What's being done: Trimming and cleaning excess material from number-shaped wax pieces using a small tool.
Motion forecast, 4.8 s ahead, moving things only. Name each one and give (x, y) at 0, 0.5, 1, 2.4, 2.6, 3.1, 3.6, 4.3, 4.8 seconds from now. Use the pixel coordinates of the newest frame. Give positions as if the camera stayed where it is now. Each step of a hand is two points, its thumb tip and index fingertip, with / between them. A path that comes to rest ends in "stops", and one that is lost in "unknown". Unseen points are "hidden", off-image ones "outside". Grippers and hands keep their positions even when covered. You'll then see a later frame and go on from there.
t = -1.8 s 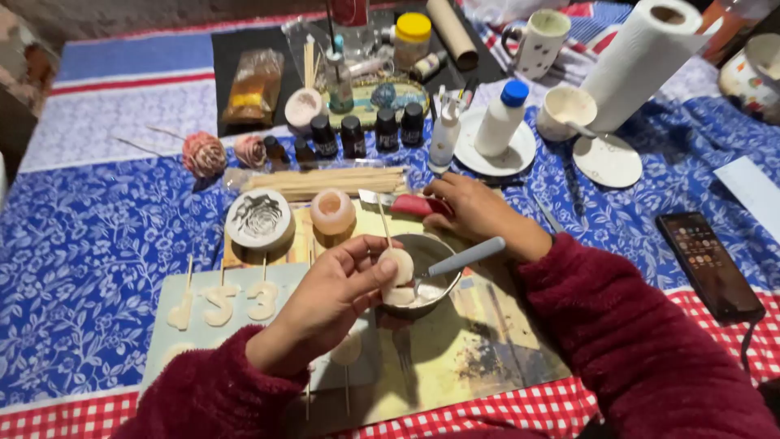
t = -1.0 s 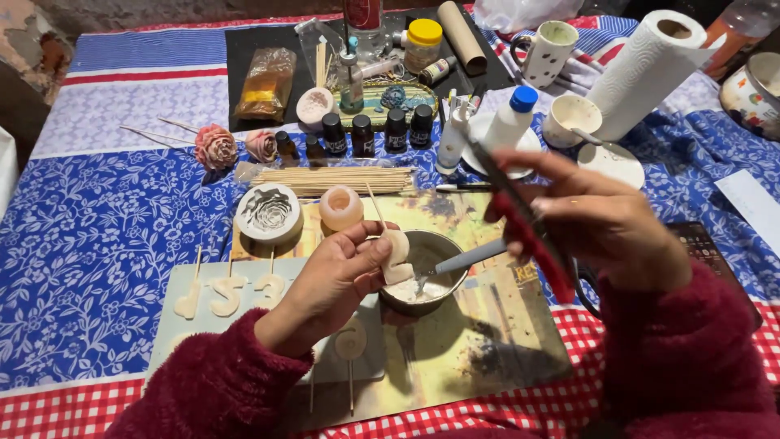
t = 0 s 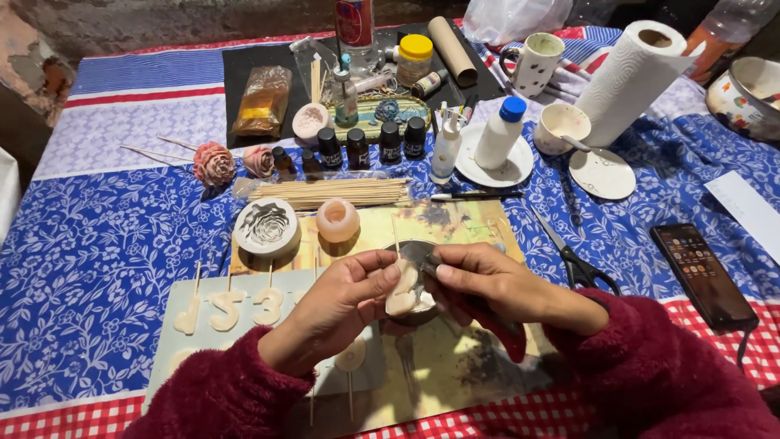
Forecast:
red utility knife: (473, 306) (462, 301) (458, 301) (445, 286) (447, 286) (448, 281) (451, 276) (458, 271) (460, 300)
right hand: (439, 272)/(436, 294) (432, 270)/(444, 300) (429, 272)/(447, 305) (426, 271)/(429, 278) (424, 272)/(433, 284) (427, 268)/(423, 264) (431, 265)/(441, 272) (432, 262)/(446, 268) (433, 267)/(447, 294)

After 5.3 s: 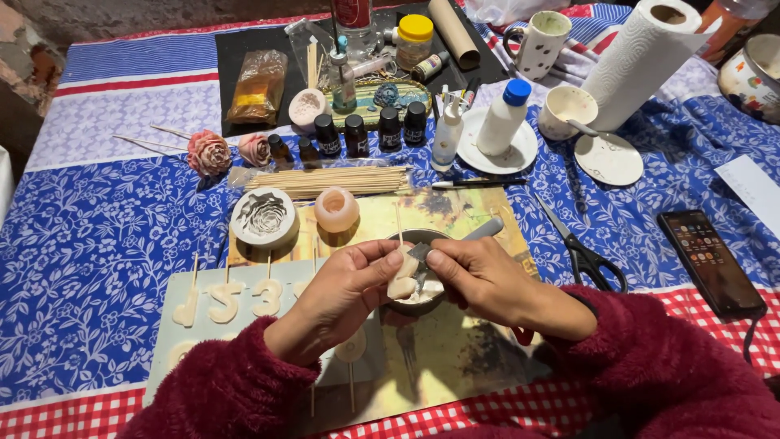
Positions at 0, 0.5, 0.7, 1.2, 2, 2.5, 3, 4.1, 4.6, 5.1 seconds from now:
white wax number 2 on a stick: (406, 272) (403, 270) (403, 270) (404, 269) (401, 268) (404, 263) (405, 259) (422, 275) (420, 274) (421, 267)
red utility knife: (458, 289) (456, 278) (453, 279) (456, 270) (454, 271) (468, 264) (474, 259) (473, 263) (473, 262) (476, 256)
left hand: (396, 252)/(415, 249) (393, 250)/(412, 247) (395, 250)/(412, 247) (393, 250)/(412, 247) (393, 248)/(412, 246) (395, 257)/(401, 240) (394, 254)/(396, 235) (402, 265)/(420, 242) (406, 266)/(420, 242) (408, 277)/(421, 236)
right hand: (430, 255)/(443, 281) (433, 257)/(437, 270) (432, 257)/(438, 270) (434, 253)/(431, 258) (430, 262)/(440, 270) (443, 249)/(463, 259) (448, 256)/(460, 258) (444, 277)/(451, 260) (438, 280)/(446, 261) (448, 271)/(454, 252)

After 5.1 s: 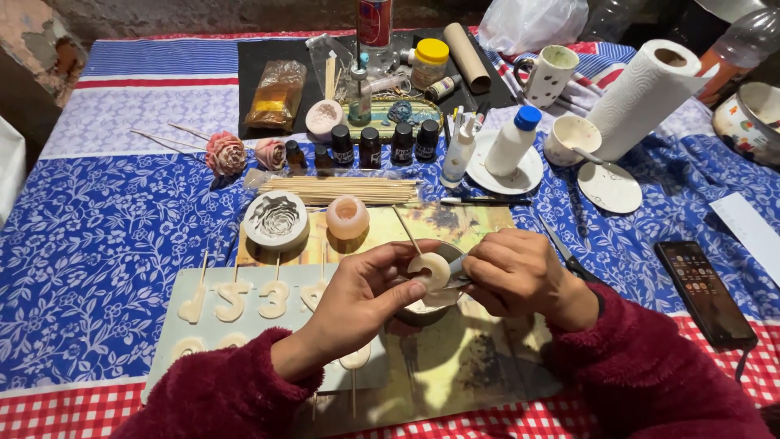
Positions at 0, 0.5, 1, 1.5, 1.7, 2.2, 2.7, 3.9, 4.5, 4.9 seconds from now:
right hand: (460, 284)/(468, 265) (463, 289)/(466, 269) (453, 290)/(457, 271) (458, 298)/(456, 279) (458, 295)/(459, 275) (450, 295)/(457, 271) (450, 296)/(459, 268) (470, 269)/(484, 260) (470, 271)/(486, 264) (464, 285)/(477, 278)

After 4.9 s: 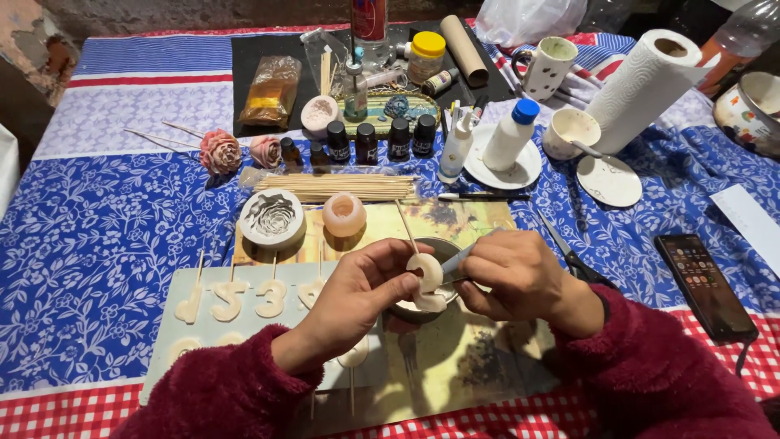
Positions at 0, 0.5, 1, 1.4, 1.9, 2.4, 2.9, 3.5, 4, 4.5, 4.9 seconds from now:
white wax number 2 on a stick: (429, 280) (431, 280) (429, 275) (414, 266) (419, 266) (422, 272) (422, 273) (417, 269) stops
red utility knife: (485, 268) (492, 267) (493, 263) (480, 270) (473, 287) (469, 288) stops
left hand: (416, 280)/(428, 259) (416, 278)/(429, 256) (415, 274)/(428, 252) (410, 273)/(421, 244) (410, 272)/(416, 235) (414, 278)/(421, 245) (416, 280)/(421, 247) (413, 279)/(418, 249) stops
right hand: (459, 282)/(473, 274) (453, 285)/(464, 272) (454, 283)/(461, 267) (458, 275)/(461, 264) (445, 298)/(436, 284) (436, 306)/(442, 290) (435, 305)/(438, 291) (432, 296)/(441, 290) (432, 297)/(448, 286) (430, 293)/(448, 294) (432, 291)/(454, 293)

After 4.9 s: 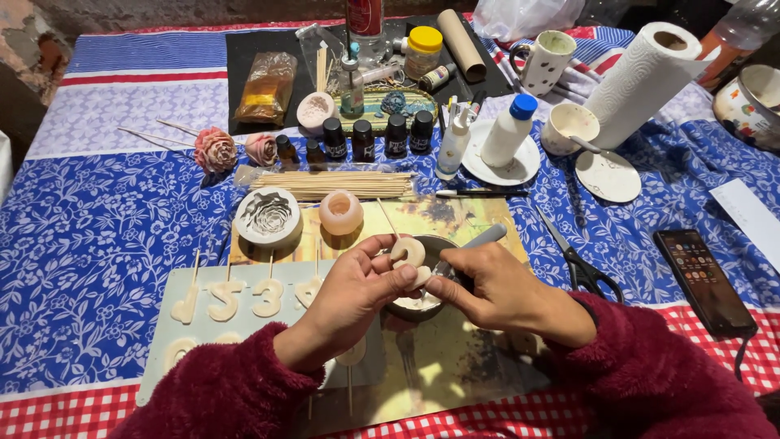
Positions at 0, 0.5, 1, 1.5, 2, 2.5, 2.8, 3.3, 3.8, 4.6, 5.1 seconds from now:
white wax number 2 on a stick: (412, 261) (396, 251) (411, 262) (415, 265) (416, 264) (415, 265) (416, 265) (409, 259) (411, 256) (419, 260) (406, 255)
red utility knife: (463, 279) (469, 271) (467, 281) (463, 281) (461, 280) (460, 280) (460, 281) (469, 271) (475, 269) (500, 254) (502, 261)
left hand: (407, 267)/(412, 242) (402, 260)/(396, 231) (406, 267)/(412, 237) (410, 272)/(419, 242) (411, 270)/(422, 244) (409, 269)/(420, 245) (410, 271)/(421, 247) (402, 265)/(409, 238) (409, 271)/(403, 233) (414, 276)/(410, 244) (409, 271)/(401, 244)
right hand: (430, 287)/(452, 289) (438, 261)/(451, 265) (431, 303)/(447, 281) (430, 302)/(455, 287) (430, 297)/(452, 286) (431, 296)/(452, 286) (428, 296)/(451, 288) (439, 286)/(451, 271) (450, 266)/(472, 266) (445, 267)/(460, 265) (450, 266)/(468, 262)

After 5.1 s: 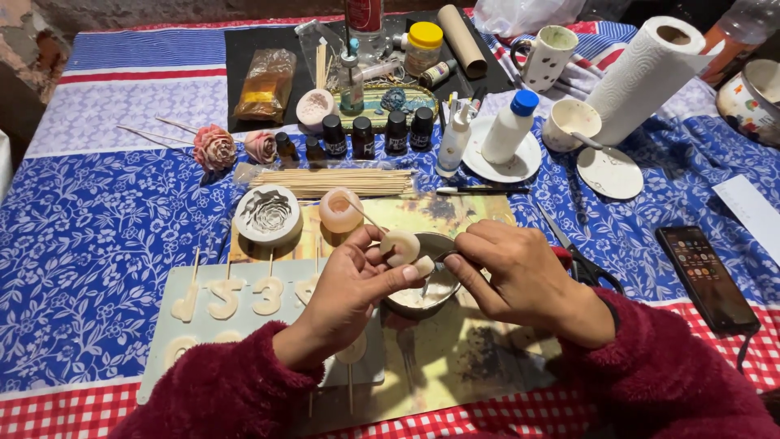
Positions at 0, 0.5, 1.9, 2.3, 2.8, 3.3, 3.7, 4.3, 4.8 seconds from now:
red utility knife: (502, 259) (475, 273) (464, 272) (464, 266) (464, 266) (461, 269) (461, 270) (455, 266) (453, 268)
left hand: (409, 269)/(401, 242) (406, 266)/(408, 240) (408, 257)/(411, 249) (411, 260)/(415, 251) (411, 258)/(416, 251) (409, 258)/(417, 252) (409, 257)/(415, 252) (409, 257)/(416, 253) (411, 258)/(422, 260)
right hand: (450, 264)/(469, 260) (448, 261)/(461, 270) (435, 269)/(448, 275) (444, 247)/(455, 261) (443, 247)/(449, 259) (438, 254)/(445, 264) (437, 257)/(449, 267) (425, 276)/(440, 250) (419, 281)/(444, 262)

